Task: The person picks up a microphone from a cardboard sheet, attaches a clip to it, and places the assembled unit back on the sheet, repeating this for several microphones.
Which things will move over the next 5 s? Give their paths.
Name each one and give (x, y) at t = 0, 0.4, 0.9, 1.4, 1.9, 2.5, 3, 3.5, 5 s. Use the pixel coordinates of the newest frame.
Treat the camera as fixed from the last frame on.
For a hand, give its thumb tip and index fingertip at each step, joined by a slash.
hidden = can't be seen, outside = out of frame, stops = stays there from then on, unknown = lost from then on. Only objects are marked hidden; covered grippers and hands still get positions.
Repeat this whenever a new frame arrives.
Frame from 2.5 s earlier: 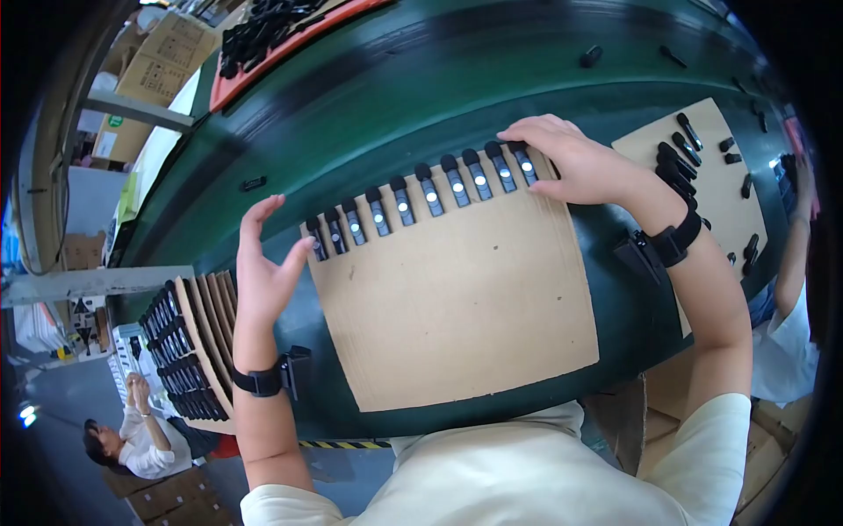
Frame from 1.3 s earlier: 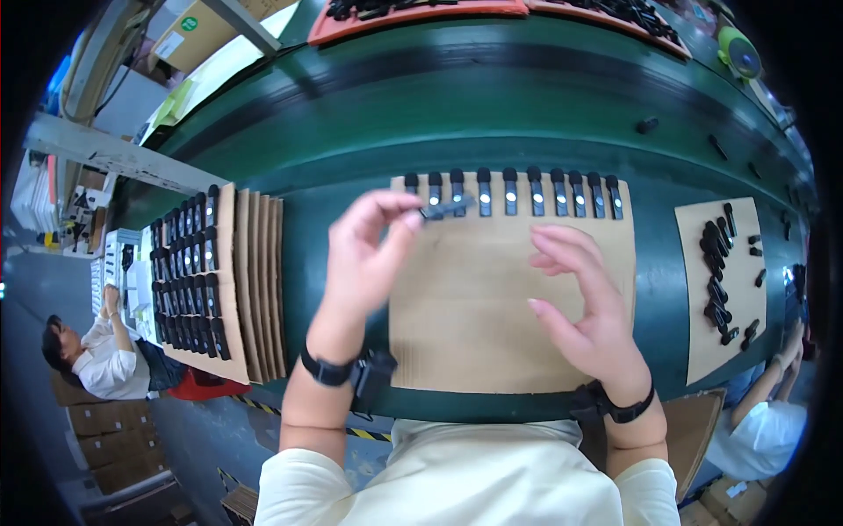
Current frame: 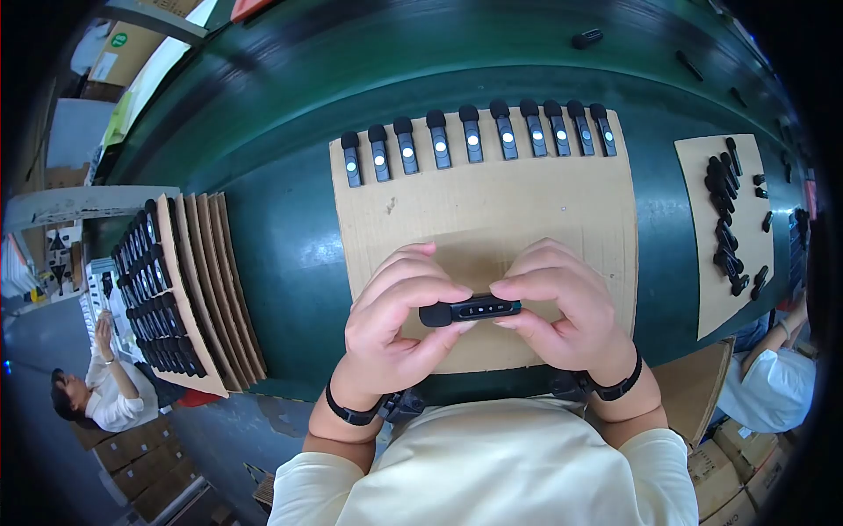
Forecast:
black clip-on microphone: (469, 310) (465, 313) (486, 301) (433, 252) (363, 226) (363, 216) stops
black clip-on microphone: (587, 38) (587, 38) (587, 38) (587, 38) (587, 38) (587, 38) (587, 38) (436, 38) (440, 283)
black clip-on microphone: (689, 64) (689, 64) (689, 64) (689, 64) (689, 64) (689, 64) (689, 64) (610, 34) (524, 276)
left hand: (474, 324)/(459, 290) (477, 324)/(474, 294) (475, 314)/(484, 294) (426, 272)/(434, 249) (365, 255)/(363, 234) (365, 251)/(360, 222) (383, 181)/(368, 140) (428, 55)/(408, 34) (447, 299)/(431, 264)
right hand: (493, 321)/(496, 290) (495, 318)/(496, 297) (492, 331)/(486, 308) (491, 275)/(479, 261) (486, 279)/(477, 267) (486, 280)/(478, 268) (490, 296)/(484, 282) (615, 60)/(613, 47) (524, 287)/(525, 257)

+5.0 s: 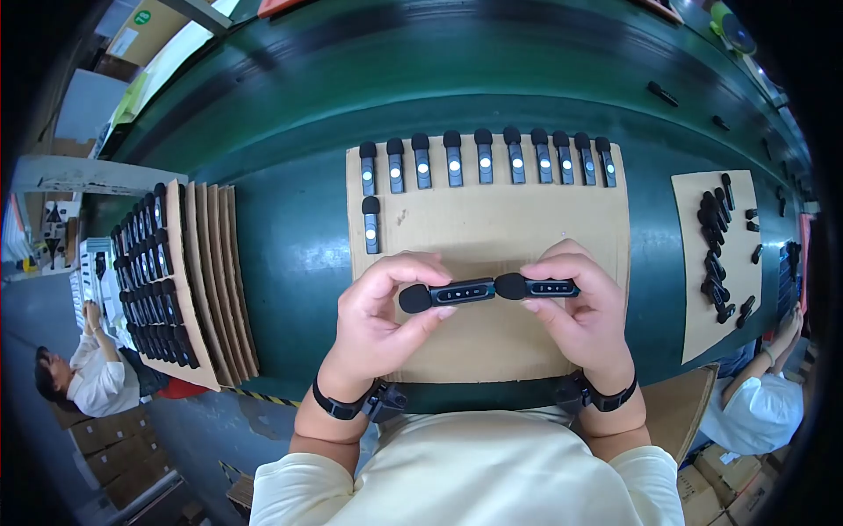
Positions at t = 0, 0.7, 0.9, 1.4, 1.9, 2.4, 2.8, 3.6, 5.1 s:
black clip-on microphone: (448, 293) (447, 302) (448, 302) (447, 299) (463, 312) (483, 305) (409, 242) (408, 216) (396, 222)
black clip-on microphone: (537, 287) (534, 296) (534, 295) (532, 292) (505, 296) (505, 301) (448, 262) (429, 221) (425, 218)
black clip-on microphone: (663, 93) (663, 93) (663, 93) (663, 93) (663, 93) (663, 93) (663, 93) (663, 93) (440, 276)
left hand: (449, 310)/(439, 275) (452, 319)/(445, 290) (453, 318)/(446, 291) (454, 310)/(456, 282) (473, 328)/(474, 300) (481, 315)/(485, 290) (408, 269)/(408, 255) (409, 263)/(414, 247) (437, 298)/(430, 257)
right hand: (522, 304)/(526, 275) (522, 316)/(522, 287) (524, 313)/(522, 287) (531, 314)/(548, 290) (511, 316)/(510, 294) (497, 311)/(502, 290) (469, 275)/(471, 257) (450, 257)/(439, 240) (477, 291)/(470, 257)

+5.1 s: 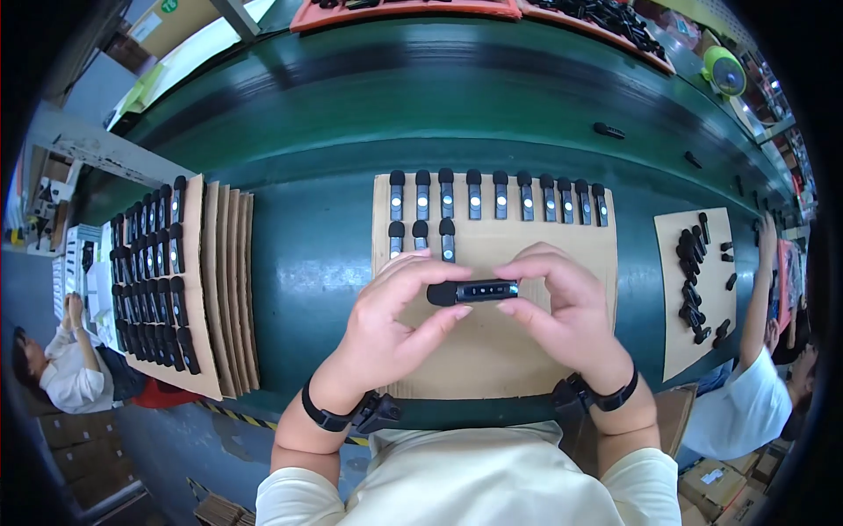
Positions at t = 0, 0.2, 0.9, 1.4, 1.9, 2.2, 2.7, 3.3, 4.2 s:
black clip-on microphone: (473, 292) (492, 309) (484, 324) (484, 327) (481, 265) (471, 263) (474, 248) stops
black clip-on microphone: (609, 130) (609, 130) (609, 130) (609, 130) (609, 130) (609, 130) (609, 130) (500, 111) (508, 309)
left hand: (460, 314)/(459, 277) (474, 325)/(475, 292) (473, 339)/(473, 314) (476, 341)/(483, 318) (471, 328)/(455, 313) (468, 330)/(453, 317) (469, 328)/(454, 317) (468, 324)/(454, 316) (470, 330)/(470, 299)
right hand: (497, 308)/(496, 277) (504, 326)/(509, 292) (494, 344)/(499, 311) (496, 342)/(502, 317) (497, 287)/(493, 267) (486, 296)/(474, 279) (490, 274)/(481, 254) (518, 117)/(516, 98) (498, 330)/(493, 299)

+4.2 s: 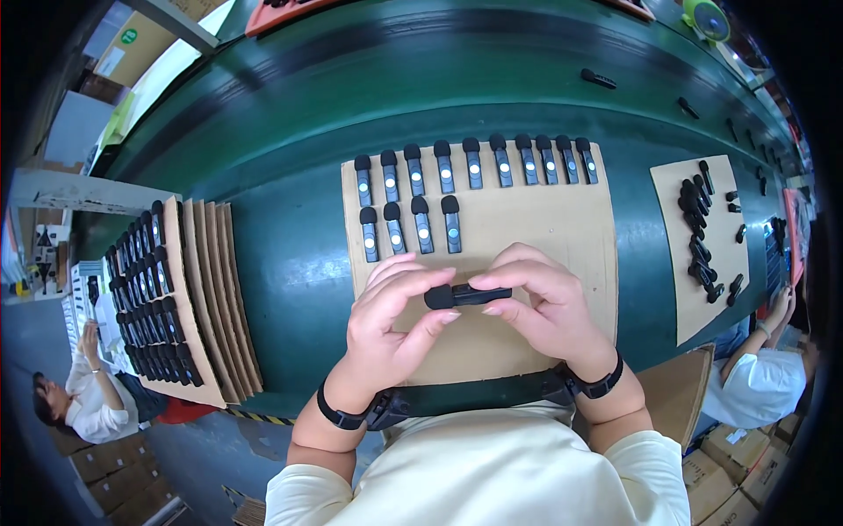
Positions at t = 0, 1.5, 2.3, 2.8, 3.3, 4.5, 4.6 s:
black clip-on microphone: (468, 295) (469, 310) (484, 240) (480, 219) stops
black clip-on microphone: (598, 79) (598, 79) (598, 79) (598, 79) (483, 71) (470, 295) (469, 297)
left hand: (454, 312)/(448, 281) (469, 321)/(469, 295) (467, 312)/(462, 295) (468, 311)/(461, 295) (469, 311)/(463, 294) (455, 313)/(448, 283) (456, 315)/(450, 285)
right hand: (483, 310)/(473, 277) (477, 324)/(476, 305) (502, 273)/(495, 260) (509, 210)/(501, 195) (502, 73)/(502, 63) (488, 314)/(488, 280) (488, 315)/(488, 282)

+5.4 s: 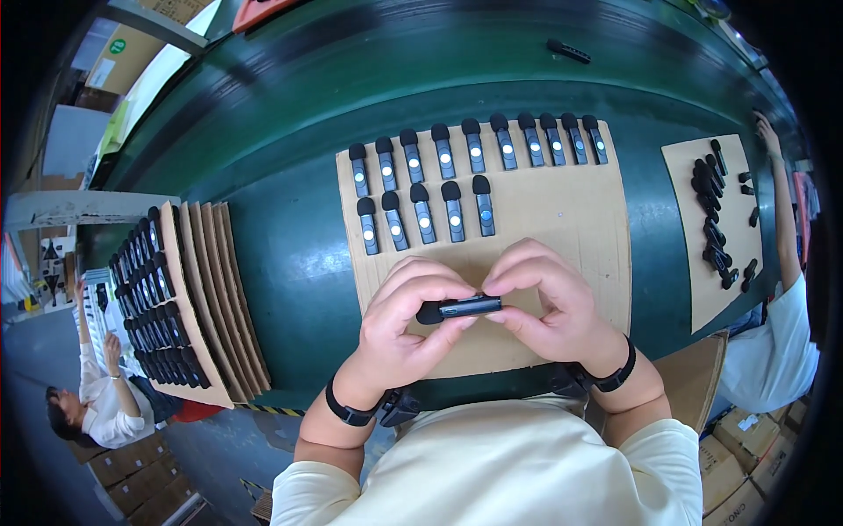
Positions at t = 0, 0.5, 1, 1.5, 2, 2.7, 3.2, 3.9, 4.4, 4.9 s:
black clip-on microphone: (460, 309) (500, 269) (518, 218) (518, 201) stops
black clip-on microphone: (568, 51) (568, 51) (568, 51) (568, 51) (568, 51) (459, 54) (469, 258) (475, 291) (467, 303) (463, 311)
left hand: (472, 321)/(469, 291) (477, 308)/(474, 280) (479, 314)/(476, 292) (476, 312)/(474, 292) (476, 310)/(474, 292) (480, 311)/(477, 294) (460, 297)/(439, 262) (465, 305)/(457, 271) (468, 310)/(465, 284) (477, 317)/(472, 291)
right hand: (490, 315)/(489, 293) (509, 283)/(508, 263) (533, 253)/(530, 243) (596, 212)/(582, 198) (594, 199)/(577, 191) (479, 58)/(481, 46) (519, 243)/(495, 230) (503, 300)/(499, 267) (499, 308)/(494, 283) (495, 313)/(493, 291)

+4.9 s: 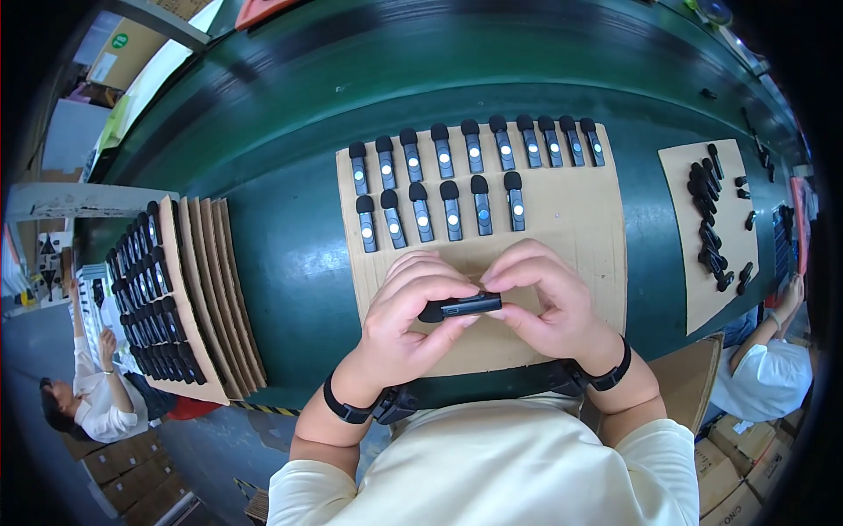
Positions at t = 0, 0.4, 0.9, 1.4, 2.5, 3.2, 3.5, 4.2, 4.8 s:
black clip-on microphone: (461, 308) (487, 290) (548, 212) (545, 197) stops
black clip-on microphone: hidden hidden hidden hidden (700, 199) (574, 264) (488, 296) (480, 297) (473, 300)
right hand: (492, 311)/(490, 289) (495, 305)/(493, 282) (562, 242)/(559, 232) (573, 227)/(571, 213) (698, 210)/(708, 202) (585, 272)/(588, 247) (496, 309)/(493, 282) (487, 309)/(490, 280) (487, 305)/(490, 291)

